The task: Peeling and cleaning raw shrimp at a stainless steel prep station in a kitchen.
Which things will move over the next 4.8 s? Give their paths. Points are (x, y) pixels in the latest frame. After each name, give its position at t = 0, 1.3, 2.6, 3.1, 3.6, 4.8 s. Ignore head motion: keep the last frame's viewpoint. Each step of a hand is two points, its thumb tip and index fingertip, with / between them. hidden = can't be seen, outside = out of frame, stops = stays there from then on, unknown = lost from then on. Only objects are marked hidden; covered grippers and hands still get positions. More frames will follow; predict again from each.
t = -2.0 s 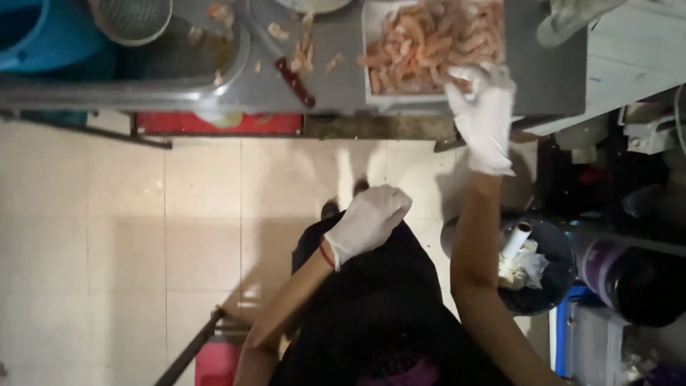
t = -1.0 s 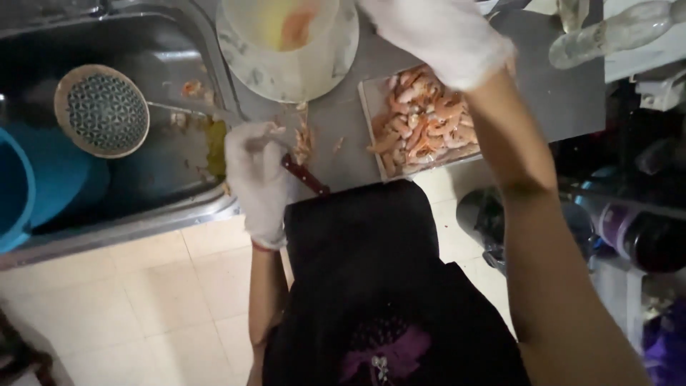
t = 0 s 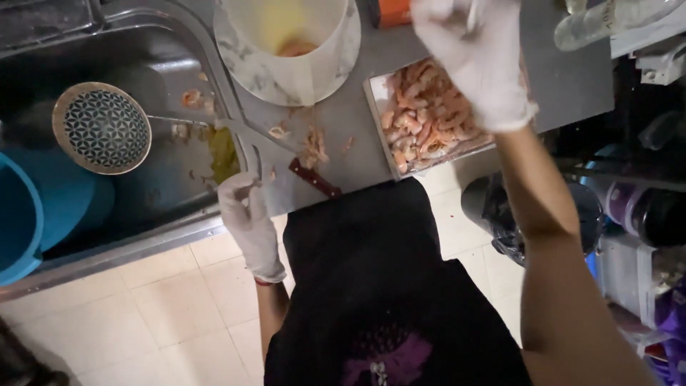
left hand: (254, 188)/(253, 177) (418, 136)/(424, 120) (415, 108)/(416, 92) (416, 89)/(420, 59) (417, 77)/(413, 77) (288, 18)/outside
right hand: (423, 34)/(416, 59) (440, 136)/(438, 117) (434, 90)/(452, 67) (431, 93)/(439, 77) (482, 79)/(492, 76) (450, 16)/(452, 2)

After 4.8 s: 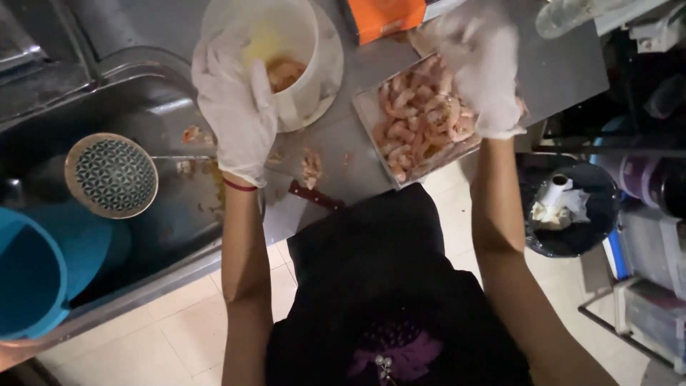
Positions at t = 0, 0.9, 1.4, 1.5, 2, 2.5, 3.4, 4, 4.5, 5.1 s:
white tray of shrimp: (431, 116) (447, 105) (461, 98) (459, 100) (454, 105) (452, 105) (444, 104) stops
translucent plastic pitcher: (268, 56) (268, 56) (268, 56) (268, 56) (268, 56) (268, 56) (268, 56) (268, 56) (268, 56) (325, 106)
clear plastic film: hidden (476, 60) (488, 67) (488, 69) (504, 47) outside (455, 27) stops
single raw shrimp: hidden hidden hidden hidden hidden hidden hidden (479, 67) (245, 34) hidden
handful of raw shrimp: hidden hidden hidden hidden hidden hidden hidden (504, 107) (507, 70) (432, 102)
left hand: (259, 61)/(238, 40) (428, 76)/(452, 54) (471, 65)/(463, 60) (475, 61)/(464, 60) (489, 23)/(497, 33) outside (462, 98)/(479, 81) (482, 66)/(474, 62) (248, 56)/(229, 15) (287, 140)/(272, 127)
right hand: (413, 34)/(413, 21) (475, 117)/(529, 92) (474, 119)/(528, 83) (465, 117)/(527, 83) (522, 90)/(529, 80) (478, 108)/(502, 98) (501, 121)/(496, 103) (485, 104)/(491, 110) (493, 74)/(503, 86) (412, 110)/(445, 104)

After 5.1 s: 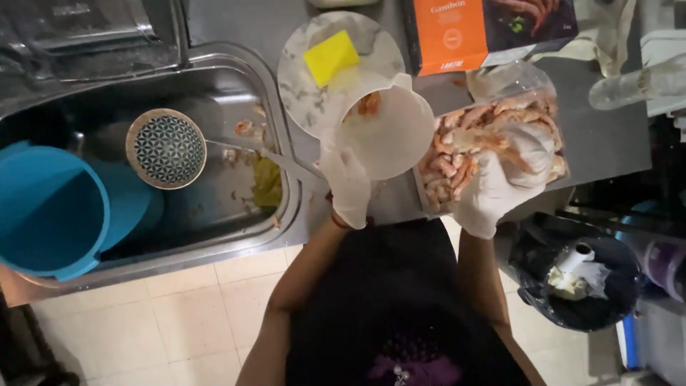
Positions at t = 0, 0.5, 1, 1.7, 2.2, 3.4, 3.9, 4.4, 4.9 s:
translucent plastic pitcher: (381, 127) (348, 91) (354, 57) stops
handful of raw shrimp: (485, 143) (365, 86) (365, 86) (365, 86) (365, 86) hidden hidden hidden hidden
left hand: (340, 149)/(330, 135) (328, 92)/(303, 63) (318, 91)/(279, 68) (480, 187)/(490, 169) (487, 176)/(497, 155) (477, 171)/(482, 154) (479, 164)/(496, 139) (481, 148)/(488, 143) (464, 148)/(492, 138)
right hand: (478, 143)/(509, 145) (524, 133)/(535, 125) (507, 169)/(513, 157) (494, 161)/(511, 161) (527, 161)/(546, 151) (422, 64)/(445, 68) (534, 171)/(537, 155) (513, 177)/(522, 165) (508, 171)/(511, 158)

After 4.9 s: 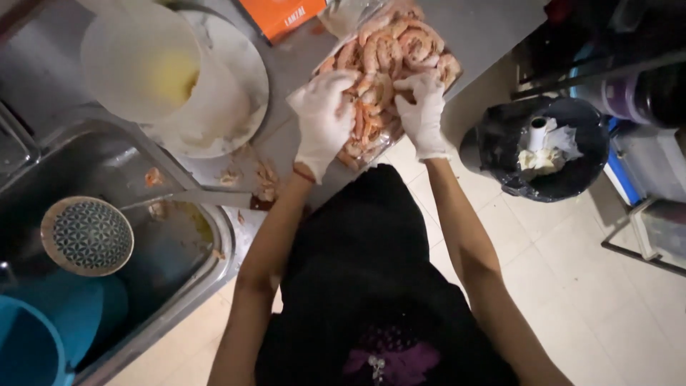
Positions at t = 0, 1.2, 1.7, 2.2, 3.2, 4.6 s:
left hand: (336, 103)/(352, 80) (385, 111)/(388, 78) (371, 43)/(368, 58) (363, 62)/(357, 50) (376, 60)/(353, 56) (342, 55)/(351, 19)
right hand: (401, 98)/(396, 84) (399, 93)/(396, 85) (419, 57)/(421, 24) (408, 60)/(419, 25) (429, 44)/(428, 31) (393, 39)/(380, 28)

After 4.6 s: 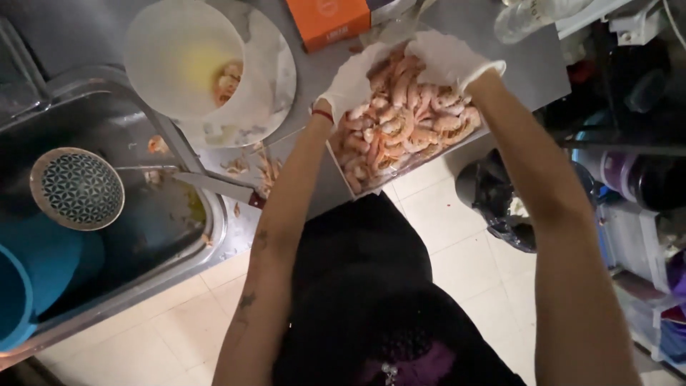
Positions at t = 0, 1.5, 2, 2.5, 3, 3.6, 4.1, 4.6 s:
left hand: (369, 76)/(387, 45) (335, 114)/(337, 103) (337, 115)/(337, 99) (333, 120)/(333, 108) (351, 110)/(354, 95) (431, 125)/(439, 121) (441, 129)/(442, 118) (434, 124)/(439, 118)
right hand: (422, 76)/(412, 62) (373, 101)/(368, 97) (367, 109)/(359, 97) (366, 118)/(355, 93) (484, 42)/(475, 27) (474, 119)/(478, 102) (493, 136)/(476, 116) (479, 110)/(477, 109)

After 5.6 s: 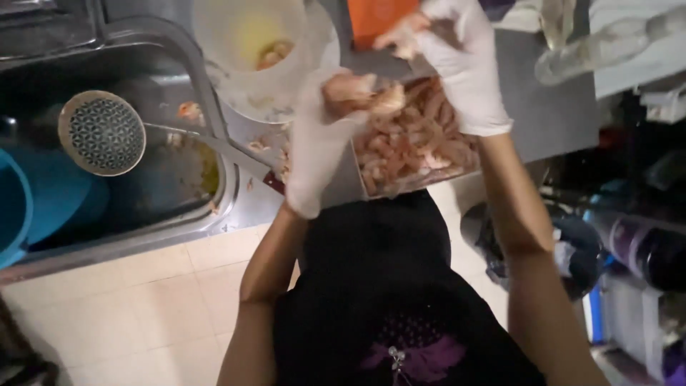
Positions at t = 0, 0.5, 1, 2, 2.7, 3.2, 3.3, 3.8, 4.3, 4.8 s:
white tray of shrimp: (416, 134) (416, 134) (416, 134) (416, 134) (428, 119) (425, 123) (428, 122) (423, 132) (422, 124) (425, 123)
clump of raw shrimp: (361, 94) (192, 45) (187, 19) hidden hidden hidden hidden hidden hidden hidden
small bunch of raw shrimp: (402, 32) (256, 17) (266, 42) stops
left hand: (364, 114)/(352, 79) (200, 56)/(181, 37) (204, 35)/(166, 10) (421, 151)/(426, 128) (436, 156)/(442, 128) (445, 164)/(441, 146) (445, 162)/(441, 146) (464, 113)/(474, 107) (462, 107)/(472, 95) (482, 98)/(492, 92)
right hand: (409, 30)/(423, 28) (230, 45)/outside unknown

